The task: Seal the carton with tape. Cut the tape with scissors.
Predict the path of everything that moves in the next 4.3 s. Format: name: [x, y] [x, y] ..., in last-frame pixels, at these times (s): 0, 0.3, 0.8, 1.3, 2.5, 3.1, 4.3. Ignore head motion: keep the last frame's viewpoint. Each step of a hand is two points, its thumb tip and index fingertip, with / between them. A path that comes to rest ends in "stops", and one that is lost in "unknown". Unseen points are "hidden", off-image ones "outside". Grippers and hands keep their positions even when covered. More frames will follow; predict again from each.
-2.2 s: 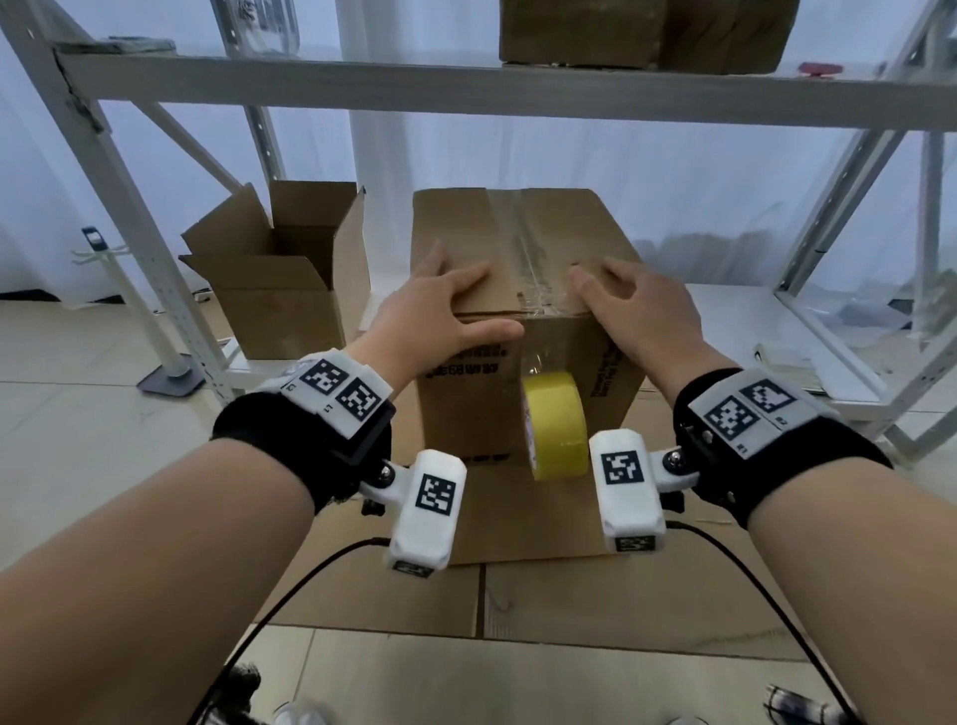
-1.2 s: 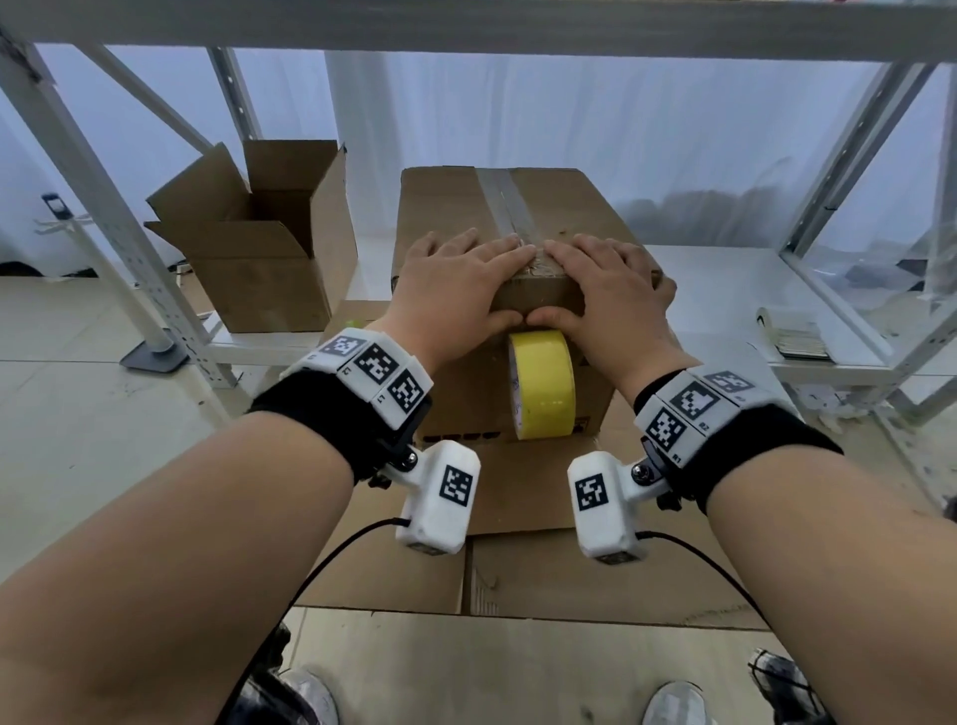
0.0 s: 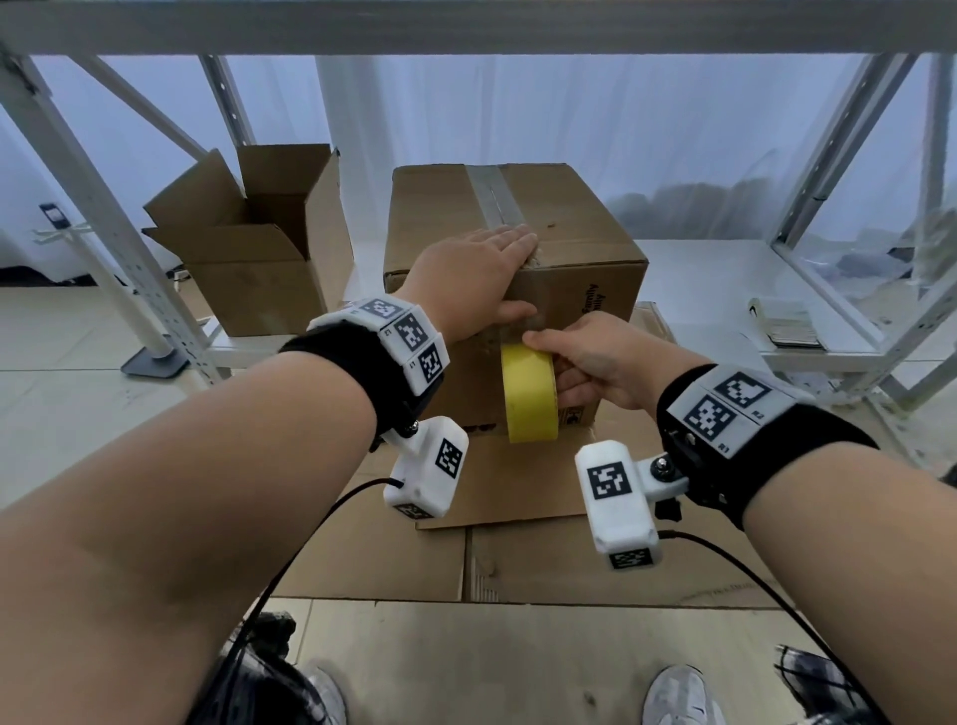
black-handled scissors: hidden hidden hidden hidden [765, 477] [731, 308] [620, 242]
left hand: [542, 298]/[541, 217] [545, 298]/[543, 216] [531, 283]/[541, 252] [544, 321]/[547, 243] [683, 442]/[661, 438] [681, 394]/[657, 395] [491, 286]/[450, 219]
right hand: [520, 337]/[530, 353] [547, 303]/[556, 337] [588, 240]/[582, 232] [640, 311]/[653, 273] [801, 509]/[799, 492] [695, 354]/[742, 325] [580, 266]/[626, 262]

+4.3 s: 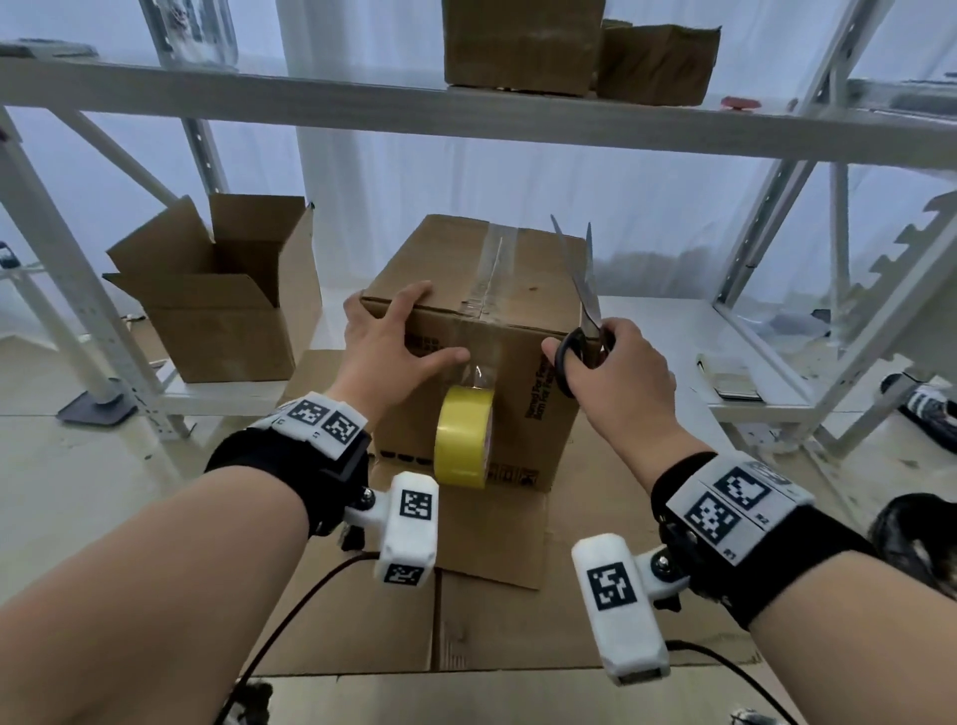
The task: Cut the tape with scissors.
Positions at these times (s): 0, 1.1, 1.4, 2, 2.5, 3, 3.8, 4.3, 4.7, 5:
yellow tape roll: [465, 435] [454, 434] [449, 430] [449, 430] [449, 430] [455, 436] [442, 454] [445, 446] stops
black-handled scissors: [583, 311] [554, 340] [523, 306] [488, 274] [468, 296] [448, 314] [448, 314] [448, 314] [508, 323] [451, 378]
left hand: [465, 348]/[427, 284] [465, 382]/[447, 360] [445, 356]/[421, 301] [446, 350]/[433, 285] [430, 349]/[418, 286] [445, 370]/[443, 398] [461, 394]/[443, 420] [444, 394]/[426, 396] [461, 393]/[428, 373] [462, 407]/[442, 360]
right hand: [548, 334]/[588, 330] [539, 355]/[556, 303] [517, 324]/[551, 284] [496, 291]/[536, 266] [520, 267]/[519, 268] [453, 358]/[464, 293] [449, 362]/[464, 298] [465, 300]/[481, 275] [530, 322]/[535, 296] [481, 377]/[463, 331]

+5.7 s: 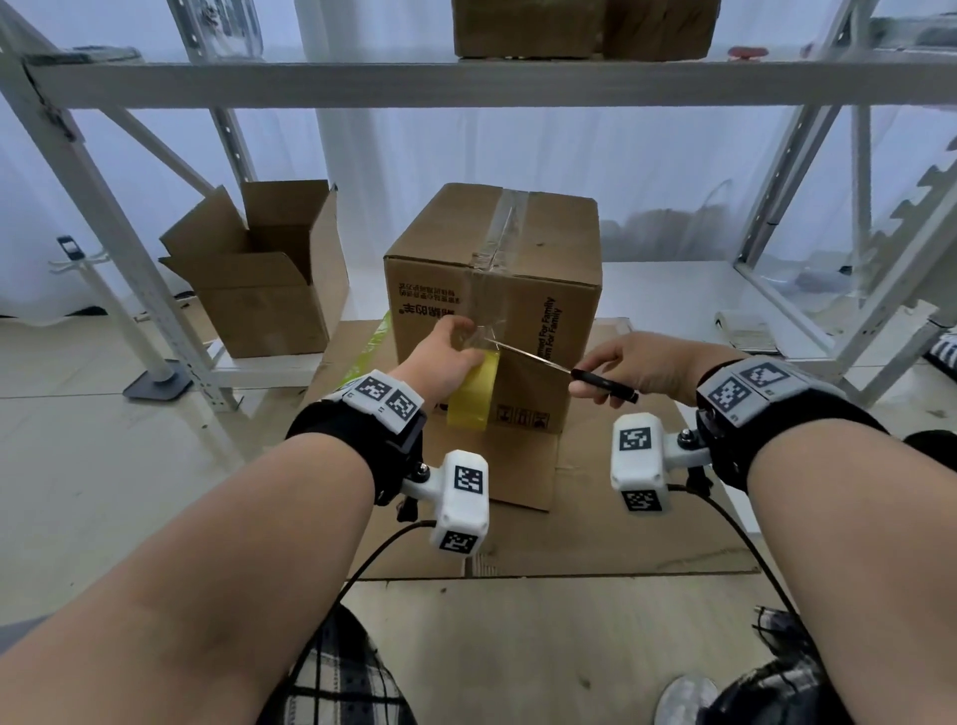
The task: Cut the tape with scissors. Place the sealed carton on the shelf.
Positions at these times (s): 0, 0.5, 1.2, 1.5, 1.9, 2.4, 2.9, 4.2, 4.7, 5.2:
yellow tape roll: [473, 389] [472, 387] [462, 389] [459, 395] [433, 421] [592, 435] [675, 404] [624, 409] stops
black-handled scissors: [571, 372] [563, 348] [555, 356] [555, 364] [566, 380] [722, 410] [752, 437] hidden hidden hidden
left hand: [486, 349]/[477, 325] [482, 351]/[474, 326] [476, 356]/[464, 341] [475, 365]/[467, 350] [450, 397]/[449, 380] [607, 420]/[608, 387] [667, 421]/[697, 395] [455, 264]/[420, 232] [465, 274]/[473, 246] [460, 283]/[465, 258]
right hand: [566, 390]/[570, 387] [567, 376]/[567, 367] [564, 384]/[558, 371] [565, 392]/[559, 380] [585, 407]/[574, 394] [709, 434]/[729, 444] [758, 453]/[756, 448] [544, 249]/[552, 230] [478, 277]/[478, 242] [482, 365]/[493, 273]

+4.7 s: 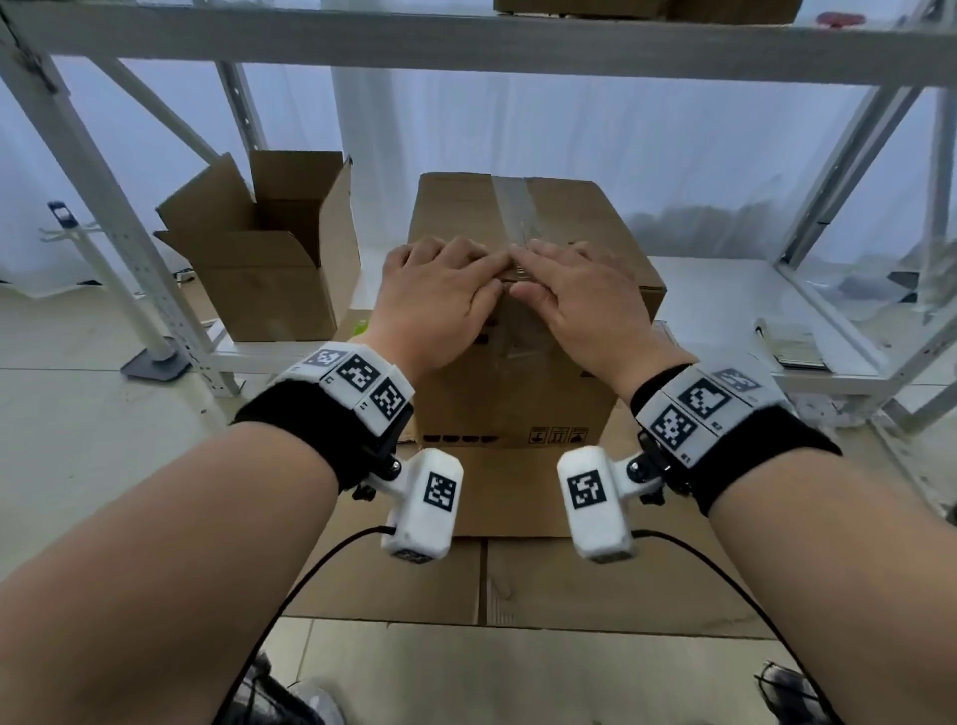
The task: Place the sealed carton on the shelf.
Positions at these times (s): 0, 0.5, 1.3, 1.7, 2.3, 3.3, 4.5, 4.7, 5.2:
large printed cardboard carton: [520, 314] [518, 316] [518, 308] [480, 328] [475, 362] [421, 399] [389, 314] [380, 239] [464, 228]
left hand: [498, 274]/[508, 239] [492, 284]/[497, 254] [438, 244]/[420, 242] [354, 206]/[350, 249] [387, 249]/[346, 212] [290, 299]/[231, 312] [212, 139]/[132, 210] [164, 54]/[38, 131] [331, 276]/[243, 202]
right hand: [514, 279]/[514, 235] [508, 378]/[529, 272] [570, 249]/[618, 237] [588, 200]/[607, 198] [540, 293]/[594, 268] [564, 266]/[584, 246] [494, 160]/[511, 205] [461, 63]/[518, 136] [547, 300]/[624, 202]

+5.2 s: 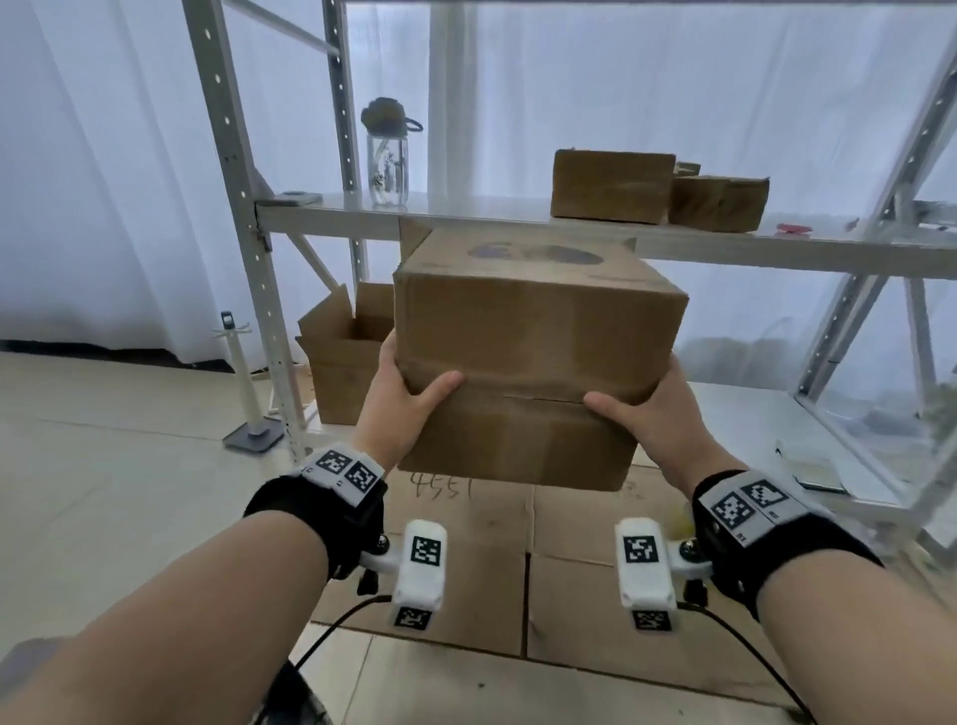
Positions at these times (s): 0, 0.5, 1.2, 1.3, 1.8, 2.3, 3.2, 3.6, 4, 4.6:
large printed cardboard carton: [531, 351] [525, 428] [520, 388] [517, 361] [509, 391] [542, 404] [518, 402] [484, 401] [518, 414] [527, 402]
left hand: [459, 373]/[412, 331] [476, 469]/[429, 440] [445, 376]/[429, 378] [440, 379]/[422, 376] [409, 333]/[401, 349] [479, 364]/[457, 346] [434, 311]/[443, 306] [413, 312]/[400, 306] [499, 318]/[474, 314] [471, 335]/[451, 287]
right hand: [581, 395]/[628, 343] [560, 483]/[614, 450] [588, 381]/[599, 370] [580, 392]/[601, 361] [584, 362]/[615, 345] [600, 390]/[622, 330] [496, 292]/[514, 324] [568, 280]/[585, 339] [536, 337]/[581, 314] [566, 351]/[608, 288]

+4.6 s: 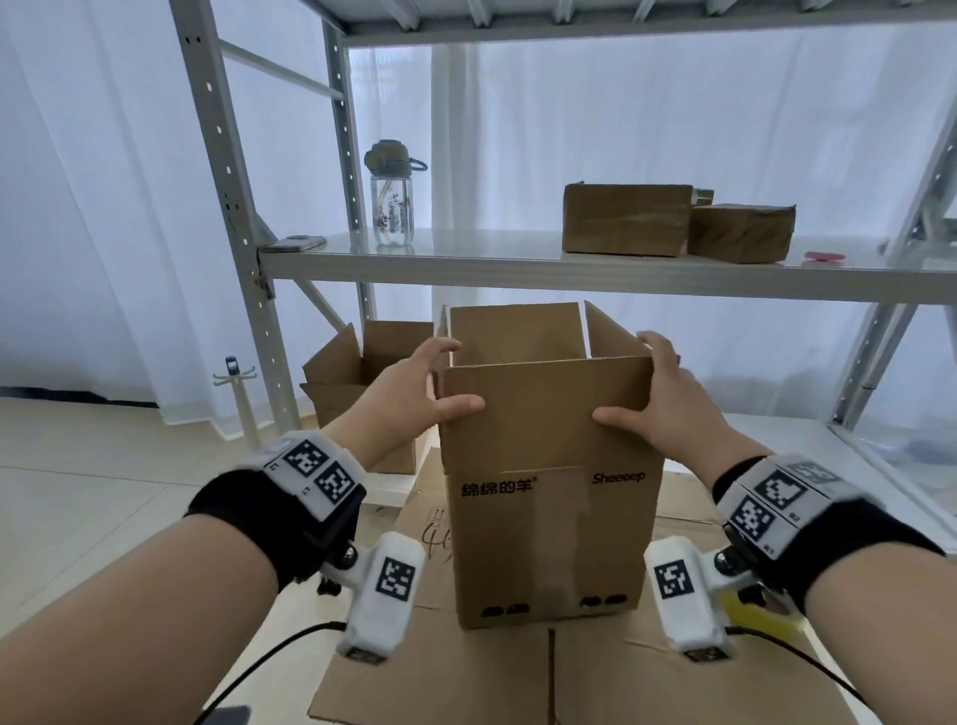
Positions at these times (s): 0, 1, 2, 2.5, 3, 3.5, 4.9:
large printed cardboard carton: [550, 471] [495, 386] [494, 386] [494, 394] [470, 391] stops
yellow tape roll: [760, 616] hidden hidden hidden hidden hidden [759, 590]
left hand: [485, 400]/[461, 344] [442, 321]/[445, 318] [440, 351]/[445, 342] [438, 378]/[450, 359] [419, 363]/[419, 359] [423, 370]/[394, 355] [629, 524]/[619, 510]
right hand: [592, 411]/[635, 339] [562, 329]/[554, 328] [556, 356]/[550, 360] [558, 385]/[542, 379] [518, 367]/[522, 374] [503, 374]/[509, 374] [732, 583]/[759, 554]

